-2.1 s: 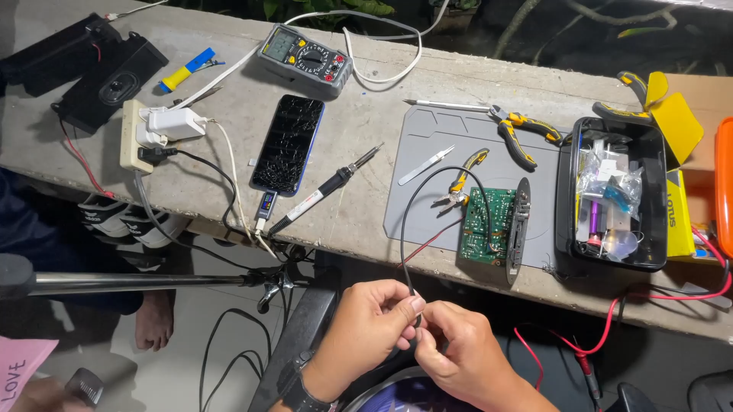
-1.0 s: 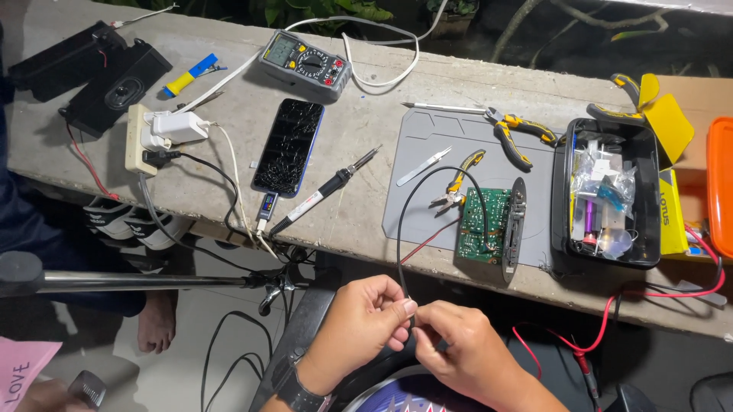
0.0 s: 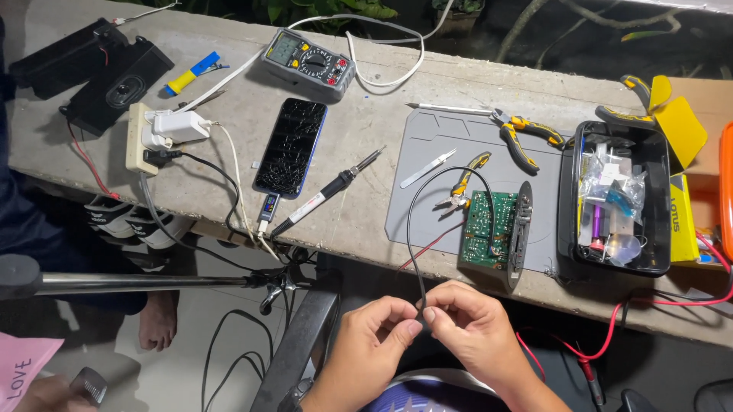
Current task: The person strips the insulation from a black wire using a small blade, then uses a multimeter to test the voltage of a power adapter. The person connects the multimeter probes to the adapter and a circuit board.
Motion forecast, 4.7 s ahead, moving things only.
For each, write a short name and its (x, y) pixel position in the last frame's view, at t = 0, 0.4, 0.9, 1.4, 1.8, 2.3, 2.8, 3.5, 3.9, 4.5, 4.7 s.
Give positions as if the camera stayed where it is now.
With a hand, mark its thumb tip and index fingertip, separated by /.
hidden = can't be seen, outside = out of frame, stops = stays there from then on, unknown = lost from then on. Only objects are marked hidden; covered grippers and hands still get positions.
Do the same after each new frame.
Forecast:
left hand: (419, 324)/(417, 322) (418, 332)/(420, 337) (414, 324)/(415, 329) (408, 327)/(408, 334) (409, 334)/(407, 342) (410, 340)/(408, 350) (415, 319)/(420, 318) (413, 314)/(413, 318) (426, 310)/(422, 307) (429, 308)/(429, 316) (430, 306)/(431, 312)
right hand: (427, 312)/(426, 319) (431, 323)/(429, 331) (432, 317)/(426, 321) (427, 320)/(424, 324) (429, 327)/(420, 305) (431, 328)/(421, 324) (428, 314)/(435, 289) (427, 320)/(439, 312) (433, 316)/(436, 298) (439, 318)/(439, 310) (440, 318)/(441, 308)

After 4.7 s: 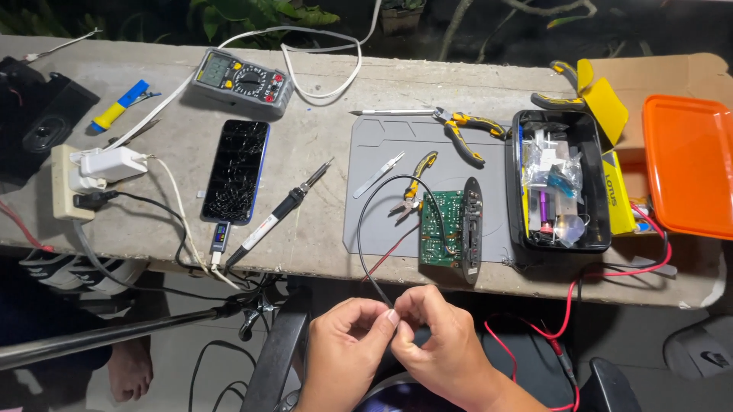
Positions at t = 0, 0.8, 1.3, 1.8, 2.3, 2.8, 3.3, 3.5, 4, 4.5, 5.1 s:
metal tweezers: (378, 175) (378, 175) (378, 175) (378, 175) (378, 175) (378, 175) (370, 166) (366, 162) (456, 299) (451, 316) (446, 328)
left hand: (393, 314)/(395, 321) (392, 308)/(394, 320) (384, 324)/(389, 323) (383, 323)/(390, 320) (383, 322)/(388, 315) (378, 332)/(384, 336) (375, 330)/(381, 334) (371, 323)/(377, 327) (388, 322)/(391, 319) (398, 335)/(396, 320) (399, 334)/(393, 323)
right hand: (405, 324)/(403, 315) (399, 318)/(412, 309) (397, 325)/(420, 319) (397, 320)/(420, 316) (395, 316)/(416, 312) (409, 312)/(399, 309) (390, 165)/(381, 170) (401, 155)/(395, 161) (439, 321)/(447, 296) (424, 332)/(440, 314) (417, 336)/(430, 324)

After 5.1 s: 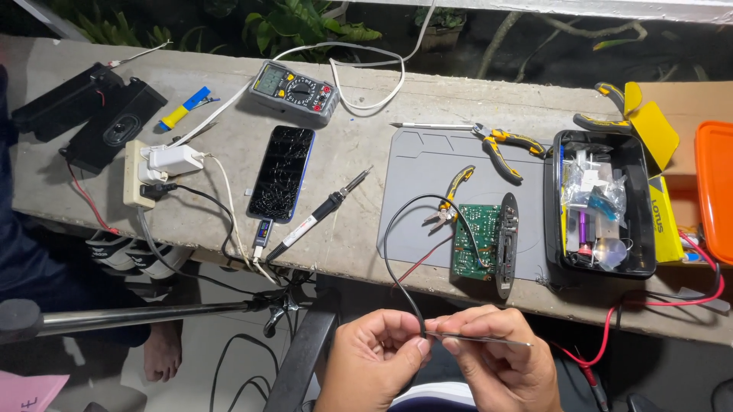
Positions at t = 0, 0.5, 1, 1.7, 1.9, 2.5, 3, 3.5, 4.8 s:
black cable: (387, 267) (387, 267) (390, 266) (389, 265) (391, 266) (392, 267) (396, 265) (399, 265) (403, 264)
metal tweezers: (480, 339) (481, 341) (478, 350) (440, 362) (443, 363) (477, 333) (472, 381) stops
right hand: (449, 344)/(464, 334) (449, 349)/(465, 335) (446, 354)/(459, 343) (439, 362)/(436, 359) (441, 363)/(441, 364) (450, 342)/(468, 337) (442, 353)/(449, 360) (442, 359)/(448, 376) (443, 351)/(450, 364)

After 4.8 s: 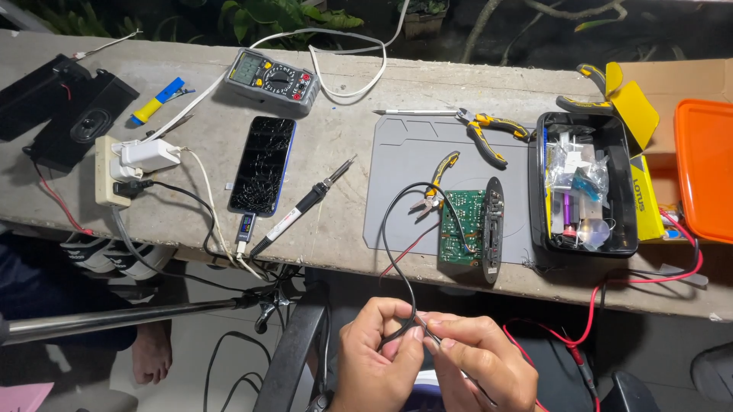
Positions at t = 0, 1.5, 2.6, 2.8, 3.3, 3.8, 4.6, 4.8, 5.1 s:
black cable: (388, 254) (378, 249) (386, 265) (385, 266) (385, 263) (392, 261) (413, 271) stops
metal tweezers: (460, 368) (505, 326) (483, 350) (481, 351) (474, 359) (484, 354) (481, 346) (486, 333) (486, 328)
left hand: (415, 329)/(412, 321) (379, 301)/(395, 296) (428, 337)/(431, 353) (425, 344)/(432, 350) (429, 355)/(429, 361) (443, 347)/(436, 342) (430, 338)/(427, 360) stops
right hand: (430, 339)/(437, 352) (469, 311)/(488, 311) (442, 338)/(439, 335) (441, 341)/(436, 343) (448, 349)/(437, 348) (451, 343)/(449, 340) (444, 344)/(439, 351) stops

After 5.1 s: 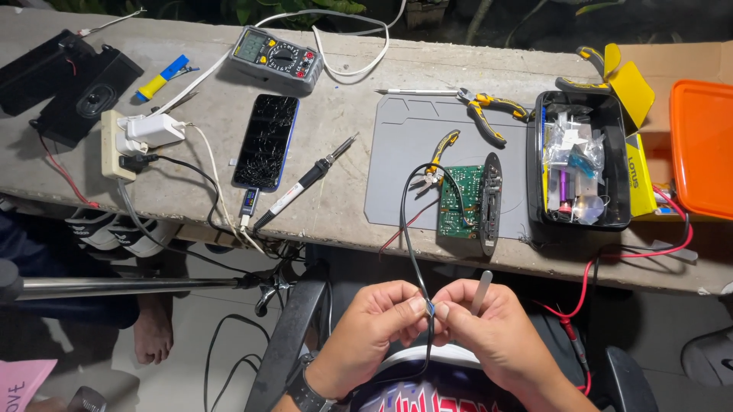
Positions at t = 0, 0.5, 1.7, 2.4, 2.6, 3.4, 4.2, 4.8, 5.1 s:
black cable: (407, 238) (404, 240) (392, 231) (408, 234) (411, 233) (416, 230) (419, 229) (414, 229) (409, 230)
metal tweezers: (481, 294) (482, 299) (473, 307) (462, 312) (459, 311) (465, 303) (457, 300) (461, 288) (459, 299)
left hand: (426, 303)/(424, 318) (425, 304)/(429, 315) (423, 300)/(416, 313) (422, 307)/(422, 314) (420, 308)/(423, 308) (424, 305)/(432, 303) (418, 298)/(424, 305) (420, 297)/(422, 302) (436, 297)/(425, 307)

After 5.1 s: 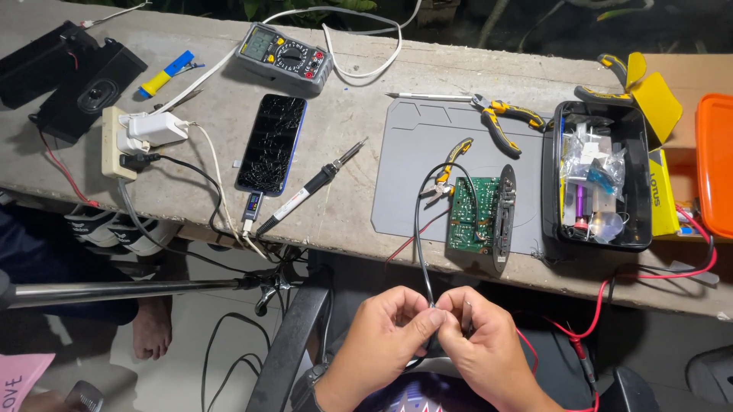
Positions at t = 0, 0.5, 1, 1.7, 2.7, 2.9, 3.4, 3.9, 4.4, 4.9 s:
black cable: (417, 241) (418, 238) (419, 239) (416, 242) (400, 243) (399, 242) (405, 241) (400, 243) (400, 240) (390, 243)
metal tweezers: (466, 316) (463, 326) (462, 326) (461, 321) (472, 303) (471, 304) (470, 305) (467, 296) (483, 309) (468, 325)
left hand: (443, 314)/(431, 324) (421, 309)/(414, 325) (418, 317)/(411, 326) (417, 316)/(414, 327) (428, 317)/(426, 323) (428, 319)/(427, 324) (423, 320)/(424, 321) (423, 321)/(424, 320) (418, 320)/(422, 316) (429, 319)/(427, 328)

